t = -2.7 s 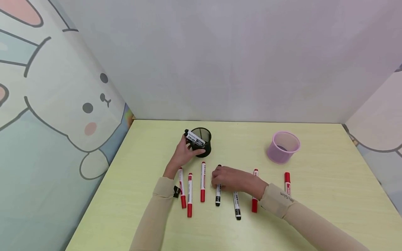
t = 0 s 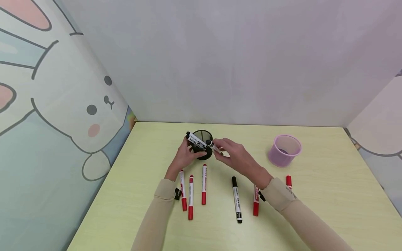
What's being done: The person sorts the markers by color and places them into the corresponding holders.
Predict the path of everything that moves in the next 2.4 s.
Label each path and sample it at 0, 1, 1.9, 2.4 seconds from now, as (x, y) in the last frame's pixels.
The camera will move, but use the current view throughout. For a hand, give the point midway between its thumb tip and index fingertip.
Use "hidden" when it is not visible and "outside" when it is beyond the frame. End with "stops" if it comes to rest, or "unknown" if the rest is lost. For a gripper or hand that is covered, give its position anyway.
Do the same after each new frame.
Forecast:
black-capped white marker: (216, 149) (213, 132) (207, 132) (204, 136)
right hand: (214, 150) (212, 132) (205, 130) (202, 134)

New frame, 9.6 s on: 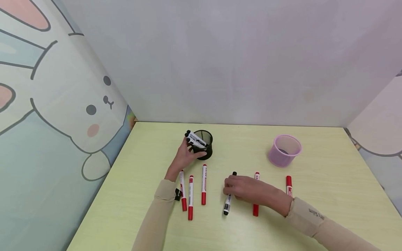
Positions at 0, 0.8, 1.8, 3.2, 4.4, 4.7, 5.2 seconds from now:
black-capped white marker: (230, 193) (221, 180) (219, 157) (214, 134) (205, 133) (205, 135) (201, 140)
right hand: (231, 197) (224, 182) (218, 161) (215, 134) (204, 133) (202, 132) (198, 138)

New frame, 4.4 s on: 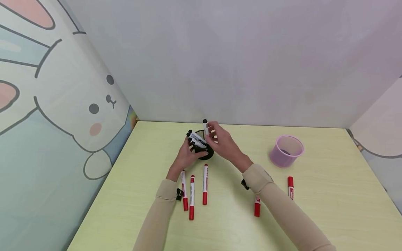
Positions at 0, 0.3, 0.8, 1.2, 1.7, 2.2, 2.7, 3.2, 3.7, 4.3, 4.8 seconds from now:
black-capped white marker: (207, 132) (207, 134) (203, 139) stops
left hand: (200, 143) (201, 143) (201, 144) (200, 144) (201, 145) (201, 144) (197, 145) (194, 149) (195, 156) (195, 163) (193, 171)
right hand: (206, 132) (204, 131) (200, 137) (200, 143) (202, 144) (207, 143) (213, 143) (221, 148) (233, 154) (245, 160) (257, 166)

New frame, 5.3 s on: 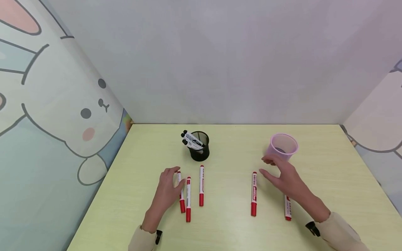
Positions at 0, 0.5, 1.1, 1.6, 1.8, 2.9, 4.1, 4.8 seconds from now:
red-capped white marker: (181, 192) (181, 192) (181, 192) (181, 192) (181, 192) (178, 191) (184, 179) (194, 171)
left hand: (182, 177) (178, 181) (178, 185) (179, 185) (180, 185) (178, 187) (185, 175) (196, 170)
right hand: (265, 169) (283, 170) (298, 164) (294, 156) (293, 154) (289, 152) stops

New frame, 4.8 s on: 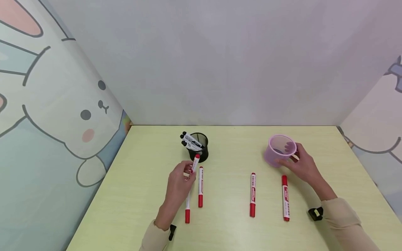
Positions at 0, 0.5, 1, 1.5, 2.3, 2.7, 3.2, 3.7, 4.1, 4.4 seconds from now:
red-capped white marker: (193, 172) (201, 166) (210, 161) (219, 157) (236, 153) (241, 151) (250, 150) (260, 150) (271, 151) (277, 151)
left hand: (195, 170) (204, 166) (213, 162) (222, 158) (238, 155) (244, 153) (252, 151) (263, 152) (275, 153) (281, 154)

